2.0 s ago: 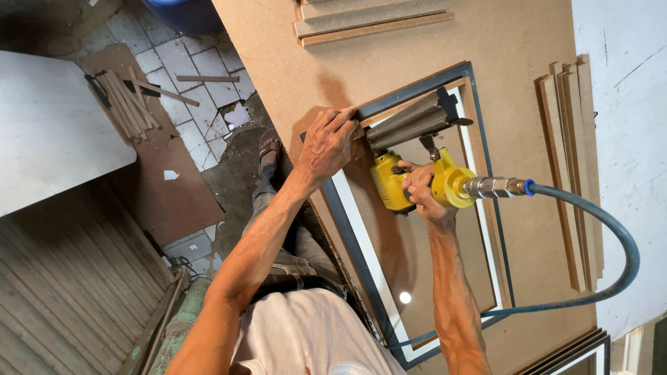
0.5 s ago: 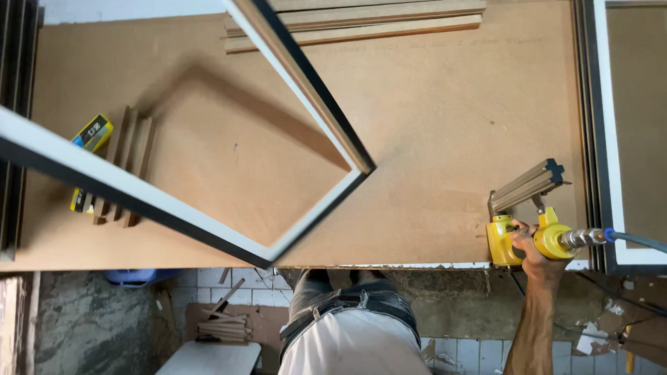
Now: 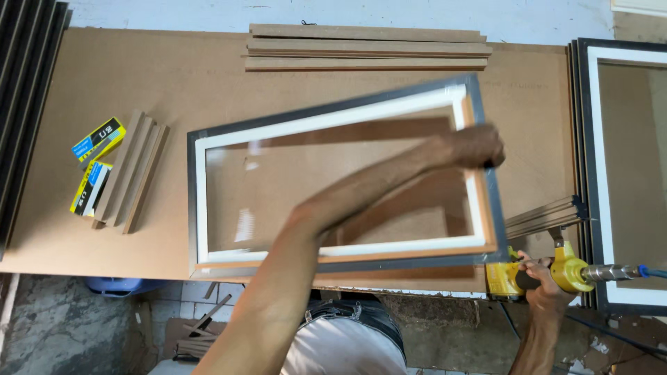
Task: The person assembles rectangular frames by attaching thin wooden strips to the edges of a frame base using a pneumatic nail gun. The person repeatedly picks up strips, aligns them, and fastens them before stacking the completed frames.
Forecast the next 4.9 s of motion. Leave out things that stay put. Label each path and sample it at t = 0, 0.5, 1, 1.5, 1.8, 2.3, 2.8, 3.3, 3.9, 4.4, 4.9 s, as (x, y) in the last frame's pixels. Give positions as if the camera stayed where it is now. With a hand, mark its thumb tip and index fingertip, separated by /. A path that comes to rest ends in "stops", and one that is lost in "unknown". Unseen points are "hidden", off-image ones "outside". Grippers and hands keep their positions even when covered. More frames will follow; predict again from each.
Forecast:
yellow pneumatic nail gun: (537, 260) (539, 276) (552, 276) (540, 277) (540, 272) (540, 272) (487, 216) (458, 191) (419, 195) (393, 184) (352, 188)
black and white glazed frame: (339, 182) (314, 205) stops
long wooden strip: (365, 65) (364, 76) (354, 108) (321, 151) (320, 151) (322, 157) (319, 160) (314, 166) (310, 162) (320, 160) (329, 151)
left hand: (493, 150)/(479, 159) (353, 70)/(364, 59) (358, 107)/(359, 103) (339, 154)/(344, 146) (338, 154)/(344, 146) (380, 151)/(383, 145) (381, 155)/(382, 149) (382, 156)/(384, 153) (362, 153)/(366, 148) (334, 154)/(336, 153) (299, 147)/(302, 143)
right hand: (533, 262)/(546, 263) (540, 279)/(549, 282) (554, 282)/(564, 282) (537, 278)/(545, 281) (543, 277)/(553, 279) (539, 278)/(546, 279) (486, 228)/(492, 231) (459, 199)/(466, 193) (413, 208)/(422, 201) (390, 199)/(396, 190) (345, 199)/(354, 191)

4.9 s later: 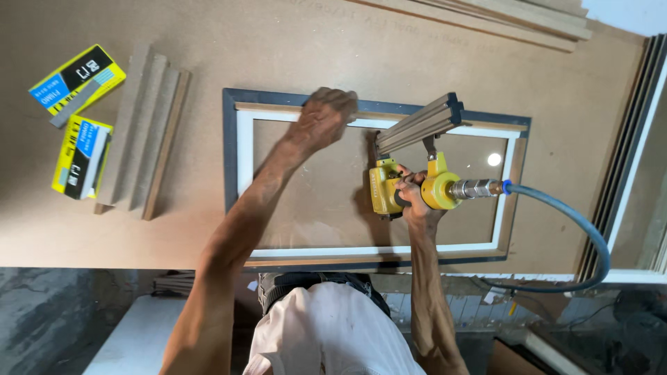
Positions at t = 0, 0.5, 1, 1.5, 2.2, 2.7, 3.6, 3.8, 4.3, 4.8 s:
yellow pneumatic nail gun: (415, 172) (364, 170) (369, 172) (363, 171) (360, 176) (419, 256) (553, 253) (545, 246) (569, 203) (575, 181)
black and white glazed frame: (370, 182) (370, 182) (370, 182) (370, 182) (370, 182) (359, 183) (372, 187) (407, 193) (395, 169) (395, 169)
long wooden strip: (380, 117) (385, 118) (381, 120) (394, 120) (389, 123) (381, 120) (399, 137) (435, 138) (425, 111) (425, 111)
short wooden strip: (167, 144) (167, 144) (167, 144) (167, 144) (167, 144) (167, 144) (167, 144) (167, 144) (179, 138) (288, 140)
left hand: (351, 109)/(355, 104) (303, 122)/(309, 107) (307, 128)/(310, 112) (311, 124)/(317, 112) (303, 120)/(312, 111) (339, 124)/(348, 100) (435, 166)/(406, 137) (464, 164)/(468, 128) (172, 137)/(164, 124) (294, 140)/(285, 124)
right hand: (405, 182)/(418, 176) (361, 183)/(375, 171) (373, 189)/(383, 175) (362, 187)/(376, 174) (356, 194)/(368, 183) (408, 275)/(414, 279) (544, 258)/(562, 255) (549, 240)/(550, 237) (566, 193)/(565, 190) (574, 200)/(561, 194)

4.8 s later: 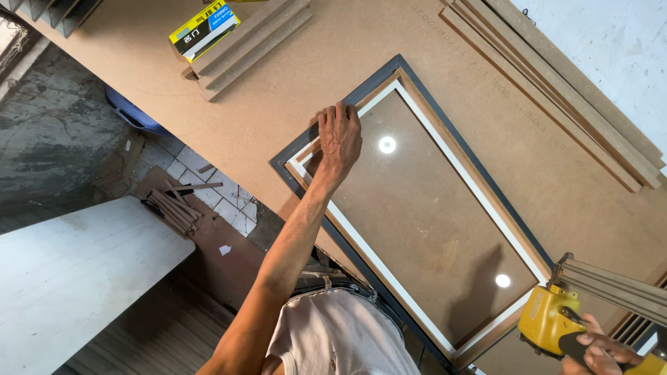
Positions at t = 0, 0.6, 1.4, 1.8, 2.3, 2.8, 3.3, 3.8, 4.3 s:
yellow pneumatic nail gun: (578, 318) (567, 297) (454, 147) (433, 132) (434, 130) (382, 165) (381, 160) (510, 301) outside
black and white glazed frame: (422, 214) (422, 214) (422, 214) (422, 214) (422, 214) (422, 214) (422, 214) (410, 199) (379, 213)
short wooden strip: (346, 118) (349, 120) (346, 122) (347, 124) (347, 126) (342, 122) (340, 121) (350, 115) (312, 110)
left hand: (348, 128)/(349, 110) (345, 122)/(348, 110) (343, 129)/(347, 117) (348, 132)/(349, 120) (348, 134)/(350, 120) (325, 162)/(315, 143) (324, 157)/(317, 141) (314, 148)/(312, 134) (295, 130)/(296, 122)
right hand: (569, 337)/(559, 323) (577, 311)/(588, 304) (453, 172)/(461, 165) (434, 153)/(440, 147) (437, 156)/(443, 149) (385, 187)/(391, 186) (384, 187)/(392, 188) (501, 323)/(513, 322) outside

